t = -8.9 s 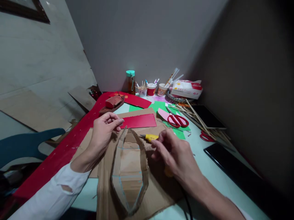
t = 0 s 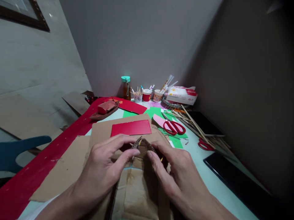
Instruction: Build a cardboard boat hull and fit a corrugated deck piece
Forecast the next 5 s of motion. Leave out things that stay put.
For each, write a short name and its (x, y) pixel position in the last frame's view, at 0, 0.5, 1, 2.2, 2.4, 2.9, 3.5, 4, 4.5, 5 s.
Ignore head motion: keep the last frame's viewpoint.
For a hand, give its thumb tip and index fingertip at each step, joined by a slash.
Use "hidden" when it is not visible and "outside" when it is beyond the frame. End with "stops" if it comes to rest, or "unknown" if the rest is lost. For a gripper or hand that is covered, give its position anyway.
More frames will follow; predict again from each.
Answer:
cardboard boat hull: (139, 186) (138, 196) (138, 200) (125, 202) (130, 200) (132, 198) (132, 192) (129, 182) (135, 186) (135, 189)
left hand: (137, 146)/(139, 143) (140, 147)/(145, 148) (141, 152)/(144, 146) (142, 149)/(148, 151) (141, 152)/(144, 142) (144, 154)/(147, 145) (143, 151)/(147, 145) (138, 143)/(140, 144) (138, 148)/(145, 145) (141, 151)/(148, 144)
right hand: (150, 154)/(147, 162) (151, 156)/(148, 165) (153, 155)/(153, 167) (154, 150)/(154, 155) (157, 147)/(156, 151) (155, 149)/(152, 151) (152, 156)/(150, 148) (154, 151)/(154, 138) (151, 154)/(148, 151) (151, 161)/(147, 154)

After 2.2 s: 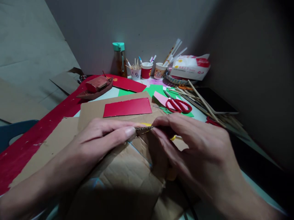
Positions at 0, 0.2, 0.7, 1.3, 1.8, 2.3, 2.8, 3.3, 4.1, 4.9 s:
cardboard boat hull: (125, 177) (130, 175) (132, 174) (132, 169) (128, 160) (134, 164) (134, 166) (133, 168) (137, 167) (142, 153)
left hand: (139, 129)/(147, 131) (137, 132)/(142, 120) (141, 135)/(147, 124) (140, 132)/(146, 124) (133, 121)/(137, 122) (134, 127)/(144, 124) (137, 131)/(148, 122) (136, 136)/(151, 126) (135, 135)/(157, 125) (116, 141)/(133, 119)
right hand: (156, 129)/(155, 136) (160, 126)/(158, 130) (157, 128)/(153, 130) (152, 137)/(151, 127) (157, 130)/(155, 113) (152, 134)/(148, 130) (152, 142)/(146, 134) (151, 141)/(148, 143) (149, 141)/(142, 144) unknown

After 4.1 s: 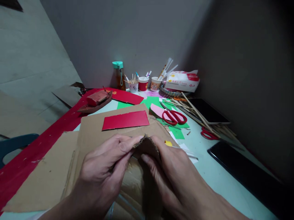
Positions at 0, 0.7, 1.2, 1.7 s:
cardboard boat hull: (137, 182) (132, 179) (133, 185) (132, 187)
left hand: (133, 150)/(152, 142) (114, 158)/(130, 137) (118, 170)/(131, 144) (116, 188)/(136, 170)
right hand: (146, 156)/(139, 159) (162, 155)/(162, 125) (150, 180)/(139, 182) unknown

